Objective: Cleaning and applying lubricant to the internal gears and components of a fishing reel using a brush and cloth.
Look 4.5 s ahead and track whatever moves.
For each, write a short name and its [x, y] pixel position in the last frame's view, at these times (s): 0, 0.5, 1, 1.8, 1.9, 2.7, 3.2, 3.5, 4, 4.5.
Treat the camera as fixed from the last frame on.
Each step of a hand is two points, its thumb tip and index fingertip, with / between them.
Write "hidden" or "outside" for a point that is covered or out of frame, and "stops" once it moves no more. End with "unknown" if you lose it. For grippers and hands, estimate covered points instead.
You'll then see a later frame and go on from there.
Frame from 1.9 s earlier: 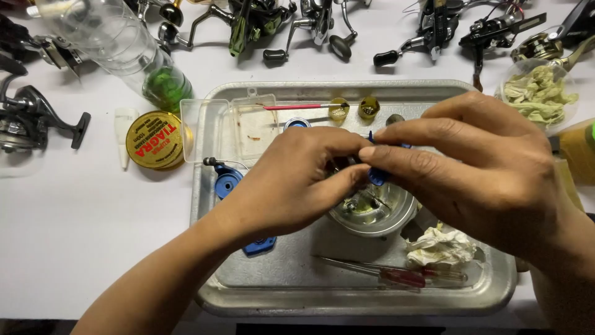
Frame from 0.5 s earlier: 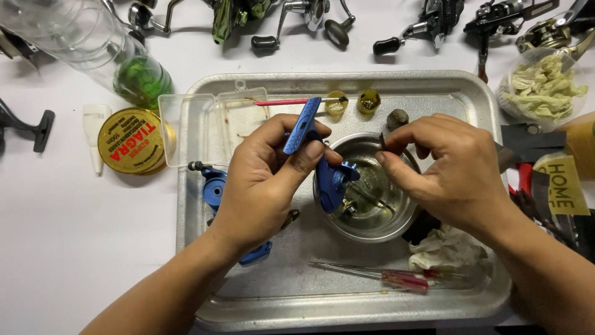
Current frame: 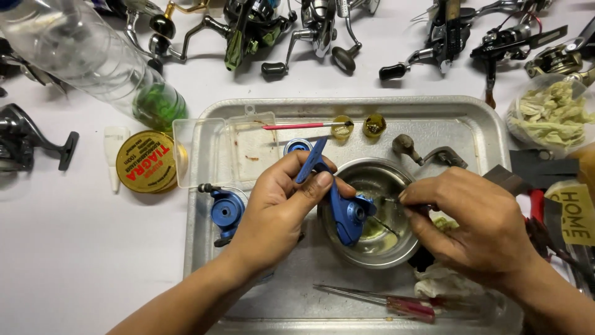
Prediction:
blue fishing reel body: [342, 207] [349, 209] [364, 212] [359, 210] [361, 211] [362, 211] [354, 205] [361, 207] stops
blue-handled small brush: [402, 200] [471, 208] [428, 225] [429, 230] [409, 230] [414, 222] [423, 212] [415, 221] [425, 219] [415, 227]
left hand: [330, 174]/[335, 172] [339, 186]/[345, 174] [354, 205]/[362, 190] [345, 192]/[344, 181] [348, 195]/[345, 182] [356, 203]/[352, 188] [337, 186]/[324, 145] [339, 187]/[330, 150] [339, 187]/[329, 151] [344, 192]/[332, 157]
right hand: [408, 211]/[405, 201] [474, 208]/[477, 202] [437, 243]/[438, 224] [442, 249]/[454, 239] [420, 246]/[429, 236] [428, 236]/[438, 227] [423, 216]/[428, 210] [427, 235]/[434, 226] [438, 232]/[445, 226] [429, 251]/[440, 236]

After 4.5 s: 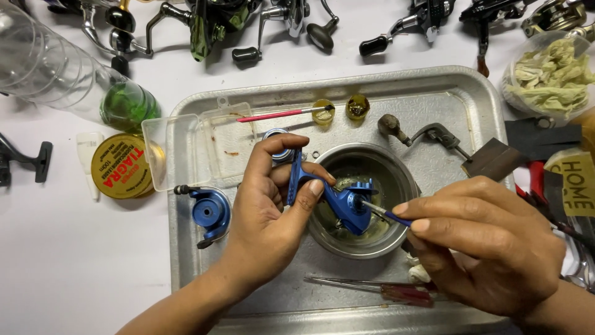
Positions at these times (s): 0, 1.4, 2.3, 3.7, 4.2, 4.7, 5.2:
blue fishing reel body: [343, 201] [342, 198] [343, 199] [341, 200] [337, 197] [346, 209] [351, 222]
blue-handled small brush: [396, 217] [394, 208] [393, 208] [413, 212] [408, 207] [382, 220] [385, 231]
left hand: [320, 184]/[306, 147] [319, 187]/[307, 144] [325, 191]/[313, 148] [322, 192]/[317, 155] [319, 186]/[304, 140] [321, 197]/[310, 161] [323, 192]/[329, 177]
right hand: [412, 241]/[421, 225] [416, 229]/[414, 222] [406, 224]/[407, 216] [422, 225]/[422, 208] [428, 220]/[430, 209] [401, 238]/[401, 228] [404, 241]/[407, 237]

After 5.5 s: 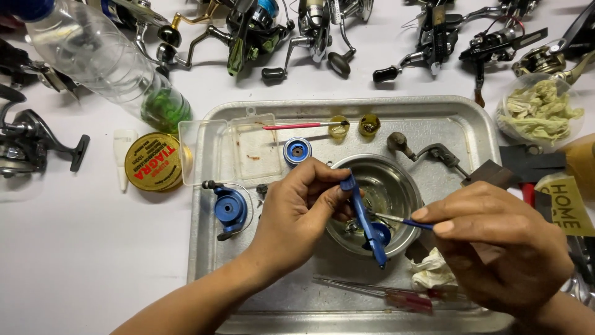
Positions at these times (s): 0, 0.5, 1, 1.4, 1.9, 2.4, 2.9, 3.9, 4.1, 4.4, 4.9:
blue fishing reel body: [366, 225] [378, 230] [405, 201] [401, 174] [397, 179] [393, 174] [392, 172] [363, 182] [366, 199] [367, 198] [373, 204]
blue-handled small brush: [416, 223] [413, 194] [450, 182] [456, 217] [421, 206] [425, 205] [395, 227] [417, 191] [401, 195] [444, 199] [403, 224]
left hand: [346, 192]/[349, 182] [350, 194]/[348, 190] [346, 183]/[339, 187] [365, 206]/[363, 181] [365, 217]/[364, 190] [362, 214]/[354, 191] [358, 207]/[354, 188] [331, 199]/[325, 190] [327, 200]/[342, 179] [323, 188]/[346, 186] [344, 191]/[350, 193]
right hand: [436, 236]/[442, 230] [425, 196]/[427, 192] [466, 175]/[474, 169] [480, 217]/[484, 222] [438, 228]/[445, 214] [439, 230]/[450, 223] [410, 250]/[414, 239] [420, 191]/[423, 185] [408, 198]/[405, 192] [463, 195]/[470, 188] [418, 232]/[417, 223]

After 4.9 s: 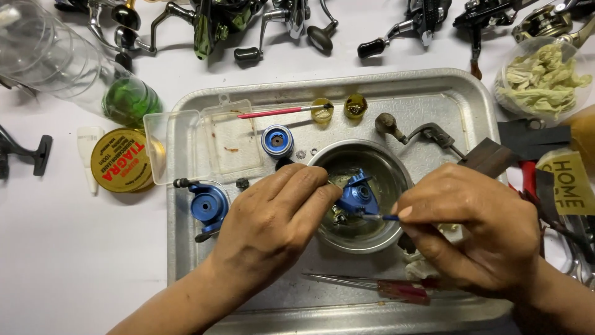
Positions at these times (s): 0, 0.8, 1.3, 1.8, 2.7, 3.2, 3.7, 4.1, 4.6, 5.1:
blue-handled small brush: [390, 218] [409, 185] [403, 204] [386, 203] [398, 201] [388, 205] [397, 216] [394, 209] [417, 201] [419, 173]
left hand: [324, 184]/[330, 186] [313, 180]/[328, 183] [320, 179]/[328, 182] [331, 189]/[335, 193] [339, 190]/[321, 213] [339, 189]/[319, 209] [336, 184]/[316, 202] [343, 196]/[322, 222] [342, 230]/[327, 238] [334, 192]/[330, 205]
right hand: [405, 226]/[404, 216] [417, 185]/[422, 180] [414, 212]/[413, 198] [409, 224]/[406, 211] [413, 211]/[416, 206] [403, 221]/[405, 209] [411, 222]/[417, 217] [413, 236]/[413, 219] [438, 207]/[444, 200] [427, 171]/[435, 170]

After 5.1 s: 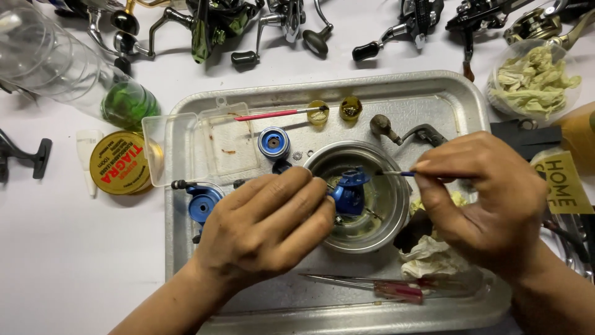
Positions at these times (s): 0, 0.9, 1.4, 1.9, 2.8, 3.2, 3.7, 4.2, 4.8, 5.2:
blue fishing reel body: [348, 194] [348, 199] [348, 200] [350, 202] [351, 202] [351, 202] [345, 196] [342, 195] [346, 200] [332, 183]
blue-handled small brush: [411, 174] [397, 216] [406, 197] [378, 229] [386, 203] [376, 224] [405, 193] [419, 186] [399, 200] [383, 195]
left hand: [326, 193]/[323, 206] [316, 185]/[326, 181] [326, 195]/[328, 186] [322, 192]/[329, 185] [324, 191]/[329, 187] [325, 190]/[331, 190] [321, 187]/[325, 185] [317, 186]/[323, 184] [322, 189]/[328, 189] [307, 171]/[309, 181]
right hand: [419, 172]/[426, 171] [413, 227]/[416, 220] [427, 215]/[429, 202] [405, 254]/[399, 237] [398, 219]/[404, 209] [394, 243]/[394, 228] [421, 202]/[423, 190] [430, 185]/[438, 178] [396, 206]/[398, 197] [384, 202]/[381, 193]

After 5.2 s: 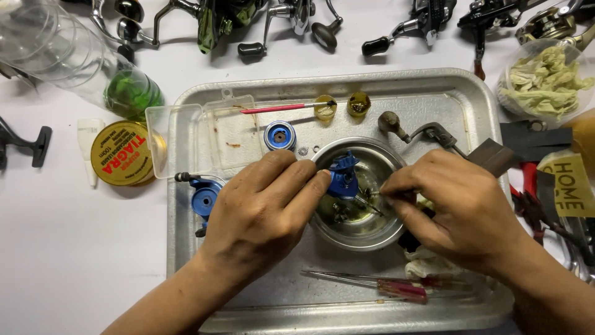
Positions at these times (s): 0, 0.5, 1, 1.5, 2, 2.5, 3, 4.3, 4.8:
blue fishing reel body: [341, 179] [350, 191] [352, 196] [352, 194] [354, 197] [361, 200] [353, 191] [362, 195] [362, 193]
blue-handled small brush: [390, 193] [404, 194] [389, 198] [393, 198] [391, 200] [377, 204] [396, 207] [394, 204] [379, 212]
left hand: [316, 166]/[318, 176] [320, 180]/[329, 182] [328, 183]/[334, 185] [325, 182]/[331, 184] [326, 179]/[326, 196] [331, 184]/[337, 191] [321, 179]/[333, 184] [343, 193]/[342, 198] [352, 221]/[344, 216]
right hand: [391, 200]/[388, 190] [416, 197]/[421, 188] [403, 213]/[404, 203] [396, 198]/[392, 194] [405, 208]/[407, 198] [391, 214]/[393, 209] [407, 214]/[411, 207] [410, 232]/[404, 211] [397, 234]/[395, 222]

